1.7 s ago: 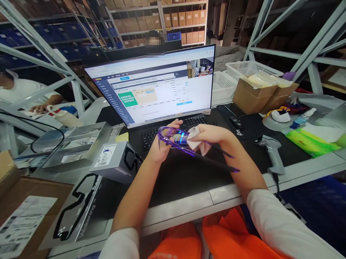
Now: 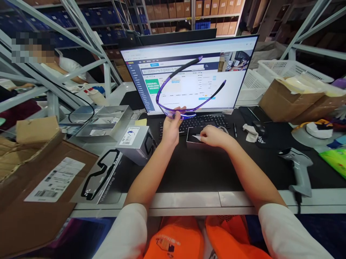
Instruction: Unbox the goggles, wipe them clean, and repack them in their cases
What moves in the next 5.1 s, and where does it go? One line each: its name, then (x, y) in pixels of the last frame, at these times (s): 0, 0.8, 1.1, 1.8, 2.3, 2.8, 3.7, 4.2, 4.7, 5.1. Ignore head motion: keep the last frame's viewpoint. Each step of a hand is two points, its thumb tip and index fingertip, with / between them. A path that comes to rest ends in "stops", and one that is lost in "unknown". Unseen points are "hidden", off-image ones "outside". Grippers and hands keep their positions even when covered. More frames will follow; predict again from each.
purple goggles: (178, 112) (179, 113) (179, 112) (189, 124) (183, 120) (166, 112) (176, 114) (183, 116) stops
white protective bag: (198, 137) (202, 134) (208, 134) (211, 113) (208, 126) (189, 121) (190, 118) (174, 110) (176, 107) (176, 108)
narrow white protective sleeve: hidden hidden hidden hidden hidden hidden (227, 122) (240, 117) (231, 121) (230, 122)
left hand: (180, 110)/(180, 108) (179, 109)/(180, 109) (179, 110)/(181, 108) (186, 118)/(199, 122) (181, 119)/(196, 123) (167, 108)/(178, 109) (177, 113)/(180, 110) (183, 116)/(179, 111) (183, 117)/(178, 109) (186, 118)/(181, 110)
right hand: (201, 138)/(202, 141) (207, 132)/(207, 135) (210, 130)/(206, 131) (220, 107)/(220, 116) (198, 131)/(199, 137) (209, 127)/(206, 121) (229, 107)/(226, 111) (239, 111)/(240, 112) (241, 109)/(239, 112) (241, 110)/(241, 112)

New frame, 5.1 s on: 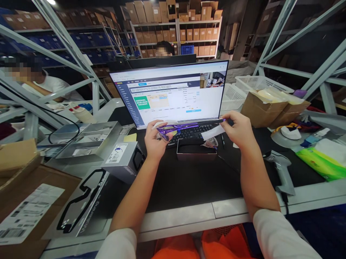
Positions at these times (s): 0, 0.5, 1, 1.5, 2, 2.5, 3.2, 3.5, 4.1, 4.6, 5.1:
purple goggles: (172, 130) (173, 131) (174, 131) (175, 132) (186, 151) (168, 130) (182, 132) (181, 129) (171, 140) (188, 141) (178, 136)
white protective bag: (160, 125) (159, 125) (159, 126) (160, 126) (181, 134) (181, 137) (174, 135) (182, 140) (195, 135) (205, 133) (205, 131)
narrow white protective sleeve: (213, 132) (213, 133) (217, 129) (220, 127) (220, 146) (202, 120) (189, 124) (183, 127) (172, 141) (186, 138) (176, 132)
left hand: (173, 132)/(168, 124) (172, 132)/(168, 124) (173, 132)/(168, 124) (175, 133)/(168, 124) (187, 154)/(185, 137) (168, 128)/(176, 126) (183, 134)/(179, 129) (179, 132)/(177, 131) (170, 139)/(185, 137) (188, 142)/(195, 143) (180, 134)/(187, 139)
right hand: (221, 121)/(221, 123) (221, 121)/(218, 122) (220, 119)/(216, 122) (219, 122)/(215, 123) (210, 142)/(212, 145) (203, 129)/(201, 124) (232, 111)/(220, 109) (199, 130)/(194, 131) (200, 130)/(199, 134) (212, 117)/(213, 124) (217, 118)/(219, 116)

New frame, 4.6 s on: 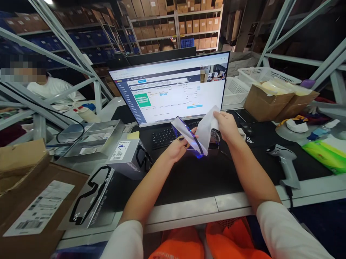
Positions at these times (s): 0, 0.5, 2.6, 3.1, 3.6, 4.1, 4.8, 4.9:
purple goggles: (189, 137) (180, 132) (177, 125) (170, 118) (165, 117) (169, 128) (176, 128) (169, 127)
white protective bag: (207, 128) (206, 127) hidden hidden hidden (207, 158) (203, 154) (202, 151)
narrow white protective sleeve: (187, 134) (177, 128) (176, 120) (169, 114) (165, 113) (167, 122) (175, 124) (167, 120)
left hand: (189, 138)/(196, 138) (181, 130)/(188, 135) (175, 124)/(176, 126) (169, 121)/(171, 124) (168, 121)/(170, 124) (167, 134)/(176, 131) (175, 131)/(180, 126) (170, 128)/(179, 123)
right hand: (213, 112)/(214, 119) (218, 112)/(220, 110) unknown

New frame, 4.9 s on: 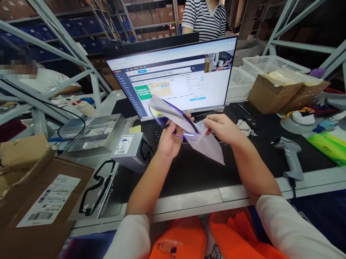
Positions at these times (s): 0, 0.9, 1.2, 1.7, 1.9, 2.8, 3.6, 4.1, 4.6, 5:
purple goggles: (174, 120) (183, 120) (183, 120) (185, 121) (202, 138) (196, 125) (196, 138) (200, 122) (198, 126) hidden
white protective bag: (208, 145) (206, 144) (203, 144) (201, 144) (204, 142) (192, 123) (195, 146) (202, 132) (203, 134) (193, 137)
narrow white protective sleeve: (172, 113) (187, 116) (188, 117) (190, 119) hidden hidden hidden hidden hidden hidden
left hand: (176, 121)/(184, 116) (184, 125)/(181, 122) (186, 125)/(179, 120) (187, 127)/(183, 119) (201, 143)/(199, 128) (191, 131)/(187, 126) (198, 140)/(195, 121) (192, 132)/(194, 130) (191, 134)/(192, 135) (178, 125)/(179, 123)
right hand: (203, 122)/(207, 132) (198, 127)/(202, 136) (198, 125)/(202, 134) (202, 121)/(204, 134) (199, 135)/(204, 137) (188, 126)/(195, 133) (194, 143)/(199, 146) (202, 115)/(206, 123) (201, 118)/(205, 126) (200, 118)/(201, 128)

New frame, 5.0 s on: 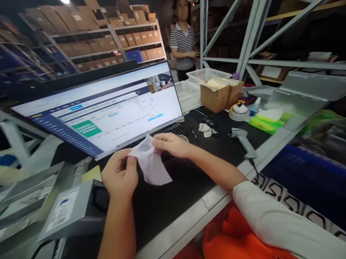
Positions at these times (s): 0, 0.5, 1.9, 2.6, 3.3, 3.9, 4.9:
white protective bag: (151, 162) (153, 177) (184, 162) (160, 142) (146, 150) (155, 151) (151, 151)
gray drawstring pouch: (175, 144) (175, 144) (152, 184) (164, 173) (143, 169) (144, 172) (141, 177)
left hand: (132, 155)/(133, 152) (151, 157)/(152, 158) (149, 165)/(145, 174) (152, 165)/(144, 143) (130, 154)/(122, 145) (137, 156)/(134, 141) (130, 151)/(143, 142)
right hand: (148, 143)/(158, 149) (140, 183)/(145, 173) (160, 160)/(167, 165) (186, 129)/(168, 132) (167, 143)/(151, 141) (168, 135)/(155, 138) (155, 144)/(146, 149)

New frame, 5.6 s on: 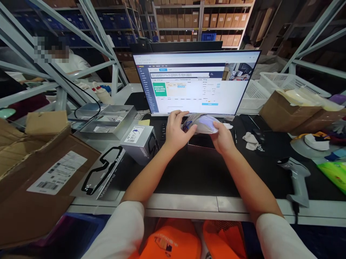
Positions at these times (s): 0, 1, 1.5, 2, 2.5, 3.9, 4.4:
gray drawstring pouch: (190, 125) (197, 128) (192, 128) (197, 145) (179, 150) (263, 109) (227, 122)
black zippered goggles case: hidden hidden (198, 141) (198, 141) hidden (205, 124) (201, 169)
left hand: (194, 124)/(190, 115) (203, 135)/(200, 125) (179, 123)/(183, 121) (188, 130)/(189, 125) (172, 127)/(170, 125) (199, 133)/(190, 138) (191, 176)/(190, 181)
right hand: (212, 123)/(206, 120) (196, 133)/(197, 134) (205, 135)/(201, 127) (222, 124)/(220, 117) (194, 148)/(191, 132) (287, 101)/(286, 111) (254, 112)/(249, 111)

